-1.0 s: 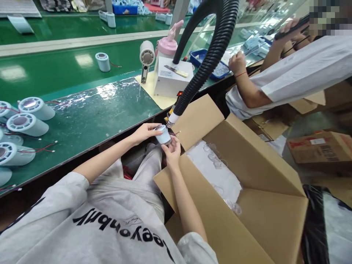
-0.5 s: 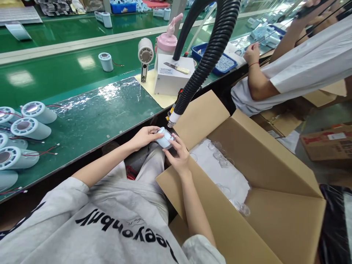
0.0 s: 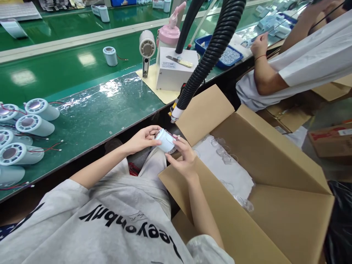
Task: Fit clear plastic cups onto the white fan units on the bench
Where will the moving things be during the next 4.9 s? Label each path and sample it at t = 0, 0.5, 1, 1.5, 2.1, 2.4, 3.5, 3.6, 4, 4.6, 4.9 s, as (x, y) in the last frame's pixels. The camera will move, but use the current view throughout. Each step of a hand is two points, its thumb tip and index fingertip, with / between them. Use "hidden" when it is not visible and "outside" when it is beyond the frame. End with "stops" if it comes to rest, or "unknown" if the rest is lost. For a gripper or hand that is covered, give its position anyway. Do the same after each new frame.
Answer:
pale blue-white fan unit with wires: (166, 141) (163, 151) (159, 155) (157, 157) (153, 164) (151, 168) (151, 174) stops
clear plastic cup: (169, 144) (166, 154) (162, 158) (160, 160) (158, 165) (156, 169) (155, 175) stops
left hand: (164, 143)/(164, 131) (160, 153)/(160, 140) (156, 160)/(157, 144) (153, 162)/(154, 145) (146, 177)/(157, 151) (145, 182)/(157, 156) (143, 190)/(159, 163) (142, 190)/(159, 163) (143, 188)/(157, 165) (143, 191)/(156, 160) (142, 187)/(155, 158)
right hand: (166, 152)/(171, 141) (163, 162)/(164, 161) (160, 165)/(161, 165) (159, 168)/(161, 165) (158, 175)/(160, 159) (156, 179)/(158, 161) (162, 167)/(157, 171) (162, 165)/(157, 172) (160, 160)/(149, 180) (153, 185)/(153, 165) (152, 189)/(152, 168)

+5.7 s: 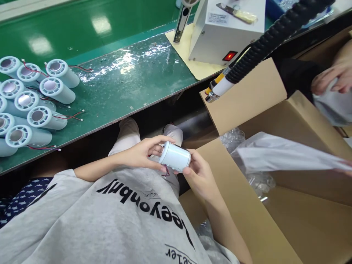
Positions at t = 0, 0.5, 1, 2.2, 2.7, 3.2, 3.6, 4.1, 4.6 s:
pale blue-white fan unit with wires: (175, 157) (173, 158) (148, 140) (155, 139) (145, 134) (152, 140) (156, 155) (160, 154) (163, 153)
clear plastic cup: hidden hidden hidden hidden hidden (283, 166) (173, 146) (167, 155) (167, 154)
left hand: (165, 176)/(179, 144) (166, 166)/(174, 145) (149, 137)/(149, 138) (157, 133)/(157, 135) (142, 123)/(150, 130) (154, 123)/(158, 134) (167, 152)/(165, 152) (160, 167)/(171, 146) (159, 167)/(173, 141)
right hand: (182, 168)/(176, 154) (168, 178)/(175, 144) (143, 145)/(150, 137) outside (245, 163)/(244, 165) (267, 161)/(258, 154) (173, 154)/(165, 150) (174, 148)/(175, 160) (169, 165)/(169, 150)

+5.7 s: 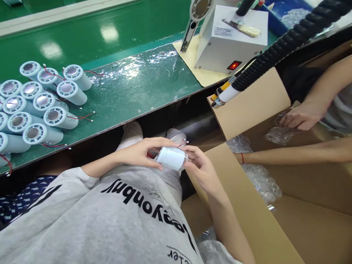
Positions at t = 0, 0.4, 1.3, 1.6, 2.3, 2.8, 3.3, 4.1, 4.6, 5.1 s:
pale blue-white fan unit with wires: (171, 158) (172, 159) (170, 156) (172, 163) (158, 139) (160, 153) (176, 147) (166, 147) (165, 154) (169, 152)
clear plastic cup: (177, 159) (177, 161) (175, 157) (177, 165) (212, 165) (267, 207) hidden hidden hidden hidden
clear plastic cup: hidden hidden hidden hidden hidden hidden hidden (296, 189) (181, 145) (175, 153)
left hand: (165, 172)/(181, 147) (165, 173)/(181, 150) (166, 170)/(179, 145) (165, 177)/(182, 151) (158, 144)/(161, 132) (164, 141)/(164, 150) (180, 139)/(181, 143) (171, 136)/(173, 142) (174, 149)/(174, 153) (169, 163)/(177, 145)
right hand: (183, 161)/(180, 151) (187, 152)/(178, 155) (186, 167)/(180, 147) (174, 180)/(183, 153) (201, 177)/(216, 157) (244, 203)/(286, 203) outside (313, 176)/(290, 182) (178, 151)/(174, 146) (179, 148)/(179, 160)

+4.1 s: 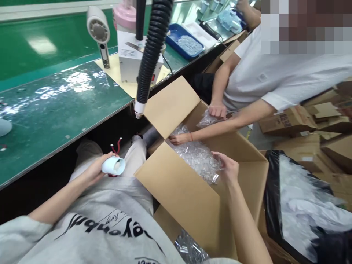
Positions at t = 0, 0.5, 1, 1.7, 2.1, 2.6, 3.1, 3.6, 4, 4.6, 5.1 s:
pale blue-white fan unit with wires: (113, 166) (112, 175) (112, 172) (111, 177) (118, 166) (112, 175) (110, 179) (111, 180) (112, 180) (131, 142) (136, 129)
clear plastic cup: (216, 163) (128, 159) (116, 172) (115, 177) (121, 167) (117, 175) (116, 179) (116, 181) (117, 180) (135, 146) (139, 132)
left hand: (117, 153)/(119, 158) (118, 166)/(121, 170) (114, 185)/(121, 162) (106, 196)/(120, 163) (111, 178)/(121, 150) (106, 193)/(119, 162) (104, 197)/(116, 166) (104, 199)/(116, 168) (104, 198)/(116, 167) (124, 153)/(135, 129) (131, 135)/(140, 119)
right hand: (220, 150)/(213, 158) (128, 165)/(122, 162) (118, 166)/(123, 178) (119, 187)/(119, 171) (123, 177)/(126, 161) (121, 185)/(121, 169) (118, 184)/(121, 167) (121, 173)/(123, 170) (120, 168)/(122, 172) (140, 137)/(136, 142) (144, 126)/(138, 128)

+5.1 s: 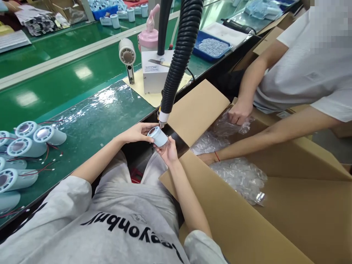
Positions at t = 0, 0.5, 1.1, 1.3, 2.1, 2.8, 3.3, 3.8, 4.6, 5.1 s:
pale blue-white fan unit with wires: (158, 136) (158, 137) (158, 132) (157, 131) (156, 165) (130, 168) (127, 165) (137, 180) (138, 173) (137, 180)
clear plastic cup: hidden hidden hidden hidden hidden hidden (219, 144) (153, 162) (142, 175) (142, 181)
left hand: (154, 143)/(162, 127) (152, 145)/(162, 127) (158, 138)/(165, 125) (158, 137)/(164, 124) (156, 157)/(160, 160) (128, 160)/(133, 161) (125, 159)/(129, 159) (144, 172)/(145, 174) (137, 185)/(144, 161) (133, 198)/(145, 169)
right hand: (166, 133)/(160, 135) (167, 133)/(162, 138) (167, 131)/(158, 133) (166, 130)/(158, 132) outside (202, 154)/(204, 151) (210, 141)/(213, 146) (156, 169)/(146, 166) (142, 187)/(141, 173) (144, 191)/(145, 173)

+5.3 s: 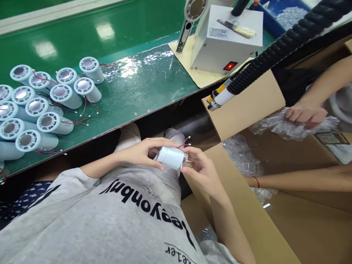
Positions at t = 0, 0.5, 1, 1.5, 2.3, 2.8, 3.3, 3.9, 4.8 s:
pale blue-white fan unit with wires: (171, 158) (171, 159) (171, 161) (171, 160) (166, 163) (165, 166) (152, 156) (73, 192) hidden
clear plastic cup: (177, 159) (176, 160) (176, 163) (180, 164) (192, 170) (191, 170) (194, 154) (156, 160) (146, 172)
left hand: (166, 172)/(182, 148) (164, 173)/(181, 149) (163, 176)/(181, 152) (161, 175)/(179, 148) (162, 177)/(176, 177) (160, 176)/(175, 164) (150, 166)/(150, 144) (98, 196)/(55, 193) outside/(96, 262)
right hand: (179, 166)/(180, 152) (182, 164)/(179, 152) (186, 153)/(176, 157) (184, 168)/(183, 155) (200, 174)/(194, 158) (197, 176)/(193, 159) (200, 160)/(205, 148) (159, 159)/(158, 154) (146, 172)/(147, 167)

